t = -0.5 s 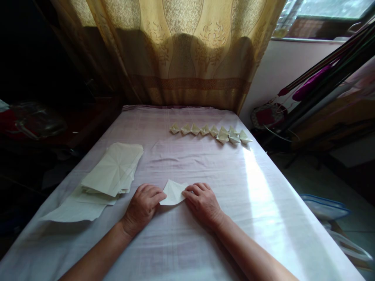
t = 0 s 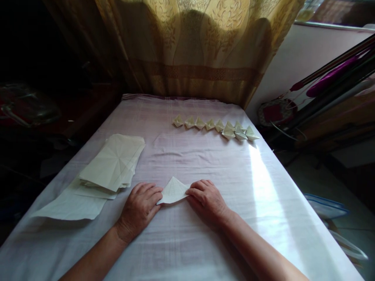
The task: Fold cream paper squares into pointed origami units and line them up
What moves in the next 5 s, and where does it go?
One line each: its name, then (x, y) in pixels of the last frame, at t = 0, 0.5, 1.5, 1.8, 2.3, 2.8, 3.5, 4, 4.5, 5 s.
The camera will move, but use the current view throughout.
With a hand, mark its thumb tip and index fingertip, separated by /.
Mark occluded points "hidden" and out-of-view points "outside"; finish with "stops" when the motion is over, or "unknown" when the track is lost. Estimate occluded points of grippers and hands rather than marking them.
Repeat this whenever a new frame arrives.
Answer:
folded cream paper triangle: (174, 191) (173, 189) (173, 188) (173, 188) (175, 187) (174, 187) (175, 187) (178, 188) (183, 189) (188, 182)
left hand: (159, 201)/(163, 199) (159, 197)/(157, 200) (158, 193)/(155, 198) (158, 193)/(155, 197) (157, 196)/(173, 194) (155, 196)/(172, 195) (167, 194)/(168, 186) (172, 191)/(173, 186) (176, 185)/(180, 188) (177, 185)/(187, 179)
right hand: (188, 195)/(187, 196) (189, 191)/(190, 194) (189, 185)/(192, 192) (189, 186)/(192, 192) (186, 188)/(188, 188) (190, 189)/(188, 188) (194, 190)/(189, 189) (189, 192)/(189, 180) (196, 192)/(190, 189) (200, 189)/(198, 191)

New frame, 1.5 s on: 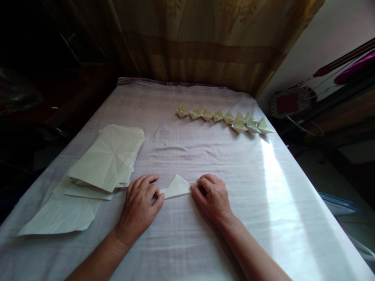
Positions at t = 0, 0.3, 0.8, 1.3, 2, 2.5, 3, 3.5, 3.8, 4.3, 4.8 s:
folded cream paper triangle: (177, 187) (177, 187) (179, 186) (178, 186) (179, 186) (183, 187) (189, 190) (194, 181) (190, 178) (192, 175) (193, 175)
left hand: (160, 192)/(157, 199) (160, 192)/(157, 197) (159, 196)/(178, 193) (157, 196)/(175, 194) (171, 194)/(172, 185) (176, 190)/(178, 185) (181, 185)/(185, 187) (182, 184)/(194, 178) (194, 201)/(203, 193) stops
right hand: (195, 184)/(198, 192) (195, 185)/(198, 191) (192, 187)/(193, 187) (196, 189)/(194, 187) (201, 189)/(195, 188) (195, 191)/(195, 178) (204, 193)/(198, 190) (207, 189)/(205, 191) (206, 189)/(204, 189) (207, 187)/(207, 188) (211, 187)/(208, 184)

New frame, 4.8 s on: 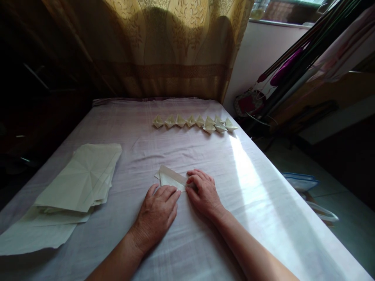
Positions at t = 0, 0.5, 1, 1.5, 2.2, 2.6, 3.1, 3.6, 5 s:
folded cream paper triangle: (171, 179) (171, 180) (170, 183) (170, 190) (168, 195) (168, 195) (169, 196) (168, 194) (171, 195)
left hand: (175, 203)/(184, 193) (175, 202)/(182, 193) (154, 175)/(158, 165) (155, 181)/(154, 178) (145, 204)/(157, 199) (157, 210)/(162, 208) (160, 202)/(157, 204) (160, 200)/(157, 200) (157, 202)/(162, 199)
right hand: (190, 187)/(187, 185) (185, 191)/(185, 195) (182, 194)/(184, 198) (182, 196)/(180, 192) (176, 208)/(172, 199) (176, 208)/(172, 199) (176, 208)/(172, 200) (177, 208)/(171, 197) (173, 211)/(163, 205)

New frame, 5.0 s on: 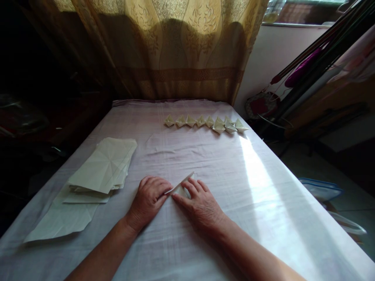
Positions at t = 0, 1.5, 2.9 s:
folded cream paper triangle: (180, 186) (182, 189) (193, 179)
left hand: (168, 191)/(172, 189) (168, 203)/(172, 197) (185, 179)/(188, 178)
right hand: (182, 201)/(172, 194) (190, 192)/(191, 176) (200, 180)/(197, 179)

